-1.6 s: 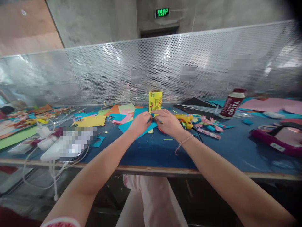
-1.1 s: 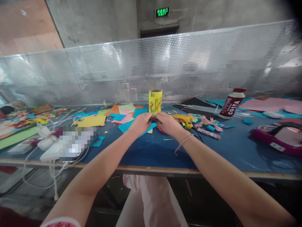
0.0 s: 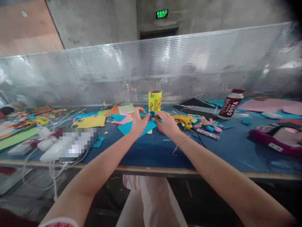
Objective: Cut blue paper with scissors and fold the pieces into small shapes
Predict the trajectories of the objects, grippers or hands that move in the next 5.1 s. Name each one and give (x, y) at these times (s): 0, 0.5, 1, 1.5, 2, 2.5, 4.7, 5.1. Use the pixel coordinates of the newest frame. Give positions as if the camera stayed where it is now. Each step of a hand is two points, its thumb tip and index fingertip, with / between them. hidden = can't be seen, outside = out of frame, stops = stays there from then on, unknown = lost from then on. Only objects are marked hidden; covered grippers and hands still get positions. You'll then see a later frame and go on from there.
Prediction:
small blue paper piece: (152, 114) (151, 115) (151, 114) (152, 116) (152, 116) (151, 116) (142, 114) (144, 114)
left hand: (150, 113)/(145, 111) (150, 110)/(146, 116) (149, 114)/(147, 114) (151, 117)/(148, 116) (153, 116)/(152, 116) (151, 116)/(150, 119) (142, 111)/(141, 112) (143, 111)/(142, 113)

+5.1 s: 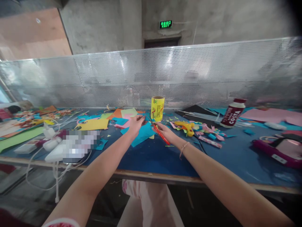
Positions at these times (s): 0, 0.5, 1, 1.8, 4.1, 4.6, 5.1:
scissors with red and yellow handles: (159, 132) (159, 131) (159, 130) (159, 131) (166, 135) stops

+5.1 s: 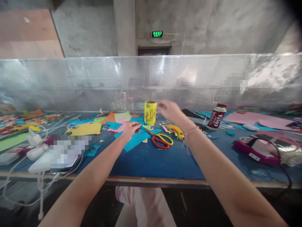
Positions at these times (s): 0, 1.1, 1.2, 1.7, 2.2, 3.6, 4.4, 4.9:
scissors with red and yellow handles: (158, 139) (155, 130) (154, 130) (157, 138) (156, 140) stops
left hand: (142, 125)/(140, 125) (142, 126)/(140, 124) (143, 126)/(141, 125) (142, 126)/(141, 125) (145, 127)/(143, 126) (149, 131)/(145, 129) stops
right hand: (162, 107)/(160, 108) (148, 127)/(152, 126) (148, 128)/(152, 126) (154, 129)/(154, 128) (149, 130)/(145, 129) (148, 127)/(150, 127) stops

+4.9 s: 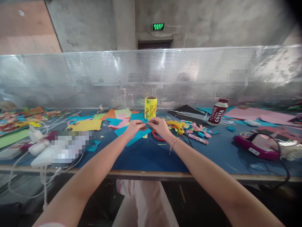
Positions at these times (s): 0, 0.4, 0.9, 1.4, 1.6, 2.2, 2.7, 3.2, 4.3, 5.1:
left hand: (148, 124)/(145, 126) (148, 123)/(146, 127) (149, 126)/(143, 127) (148, 126)/(143, 128) (146, 128)/(143, 129) (146, 124)/(145, 125) (146, 123)/(146, 125) (146, 124)/(147, 124) (145, 123)/(145, 122) (147, 124)/(146, 120)

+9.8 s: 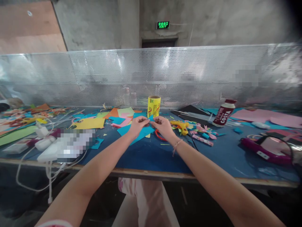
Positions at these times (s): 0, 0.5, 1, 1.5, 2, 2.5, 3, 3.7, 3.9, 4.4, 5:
right hand: (149, 122)/(153, 121) (150, 121)/(153, 124) (154, 120)/(153, 115) (153, 122)/(151, 121) (153, 122)/(152, 122) (155, 122)/(150, 121) (155, 124)/(149, 123) (154, 119)/(154, 119) (151, 120)/(153, 125) (150, 122)/(155, 128) (149, 123)/(154, 128)

